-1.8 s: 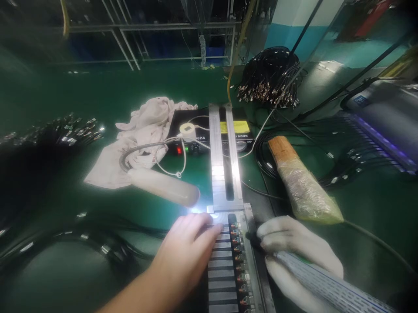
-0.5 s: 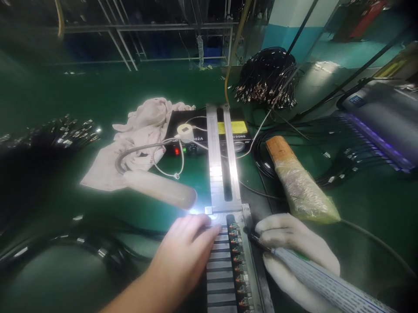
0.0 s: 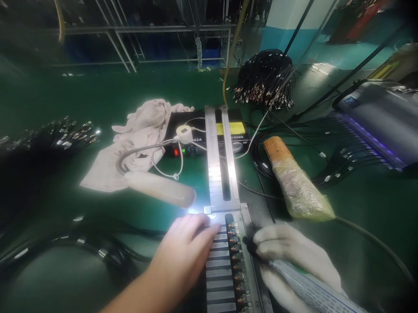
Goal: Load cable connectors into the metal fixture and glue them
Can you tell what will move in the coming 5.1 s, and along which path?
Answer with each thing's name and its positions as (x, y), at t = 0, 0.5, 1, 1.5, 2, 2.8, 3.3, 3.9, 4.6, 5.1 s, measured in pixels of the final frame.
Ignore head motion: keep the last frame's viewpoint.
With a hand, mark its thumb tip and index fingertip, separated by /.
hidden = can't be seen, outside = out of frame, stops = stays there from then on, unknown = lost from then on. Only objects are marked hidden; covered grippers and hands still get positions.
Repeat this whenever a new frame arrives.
glue dispenser syringe with printed label: (304, 287) (305, 286) (306, 289) (306, 284) (319, 295) (312, 299) (314, 302) (311, 296) outside outside
right hand: (266, 261)/(263, 260) (265, 261)/(261, 259) (269, 266)/(265, 262) (268, 260)/(262, 256) (275, 268)/(271, 262) (271, 270)/(265, 268) (275, 278)/(269, 271) (272, 275)/(265, 264) (273, 289)/(269, 281) (274, 284)/(268, 280)

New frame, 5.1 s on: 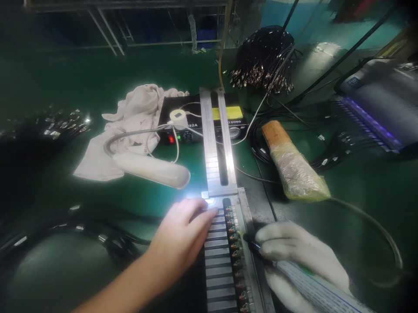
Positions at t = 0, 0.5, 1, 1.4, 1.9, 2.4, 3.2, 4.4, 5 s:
glue dispenser syringe with printed label: (306, 284) (308, 288) (310, 288) (309, 285) (309, 283) (322, 293) (313, 299) (315, 297) outside
right hand: (268, 259)/(263, 255) (273, 264)/(267, 262) (272, 266)/(266, 262) (273, 267)/(269, 262) (271, 263)/(266, 257) (281, 270)/(277, 266) (273, 274)/(269, 269) (275, 274)/(270, 268) (285, 292)/(280, 289)

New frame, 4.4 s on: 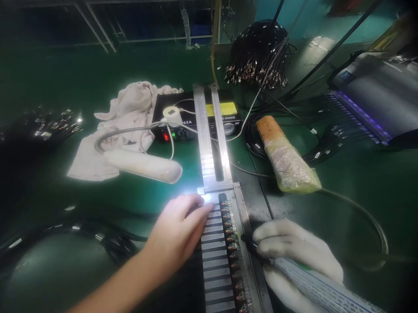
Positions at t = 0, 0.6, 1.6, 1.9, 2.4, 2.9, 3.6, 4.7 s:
glue dispenser syringe with printed label: (304, 282) (312, 298) (308, 296) (307, 293) (320, 312) (314, 311) outside outside
right hand: (268, 263)/(263, 257) (277, 279)/(271, 276) (272, 277)/(267, 275) (272, 275)/(268, 270) (283, 278)/(277, 282) (273, 286)/(271, 286) (278, 286)/(272, 289) (278, 307)/(271, 302)

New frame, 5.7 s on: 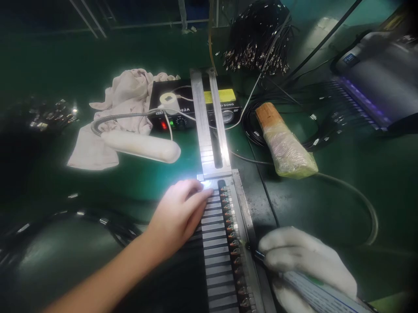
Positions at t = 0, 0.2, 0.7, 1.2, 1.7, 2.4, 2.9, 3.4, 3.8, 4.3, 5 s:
glue dispenser syringe with printed label: (310, 291) (310, 289) (316, 294) (313, 303) (315, 306) (315, 304) (313, 300) outside outside outside outside
right hand: (279, 268)/(272, 271) (281, 269)/(274, 272) (281, 277)/(276, 277) (275, 280)/(269, 278) (280, 281)/(276, 285) (282, 281)/(276, 284) (277, 275)/(271, 272) (292, 294)/(286, 305) (279, 295)/(280, 297) (285, 292)/(283, 304) (287, 292)/(286, 294)

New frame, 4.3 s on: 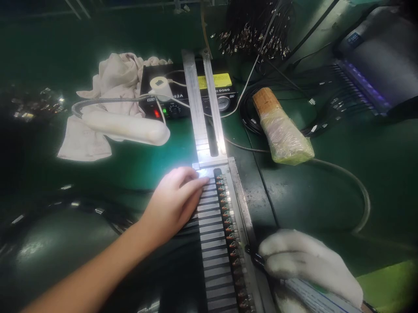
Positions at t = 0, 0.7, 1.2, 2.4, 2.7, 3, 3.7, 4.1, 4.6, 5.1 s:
glue dispenser syringe with printed label: (310, 296) (314, 289) (303, 273) (301, 271) (303, 277) (304, 278) (304, 278) (304, 276) (305, 280) (306, 283)
right hand: (276, 270)/(274, 280) (279, 270)/(278, 272) (269, 256)/(269, 254) (271, 256)/(267, 256) (268, 259)/(267, 256) (268, 262)/(268, 258) (272, 259)/(267, 259) (270, 260)/(269, 257) (272, 266)/(270, 264) (272, 265)/(269, 263)

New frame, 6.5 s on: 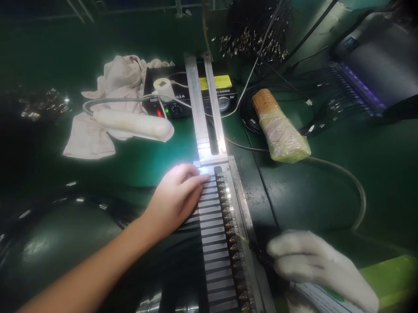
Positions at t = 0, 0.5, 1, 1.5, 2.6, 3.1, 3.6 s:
glue dispenser syringe with printed label: (317, 296) (312, 298) (314, 302) (313, 300) outside (318, 312) outside
right hand: (283, 272)/(275, 274) (279, 278)/(274, 278) (282, 279)/(279, 281) (278, 275)/(274, 282) (296, 289)/(286, 294) (280, 285)/(275, 286) (287, 286)/(279, 291)

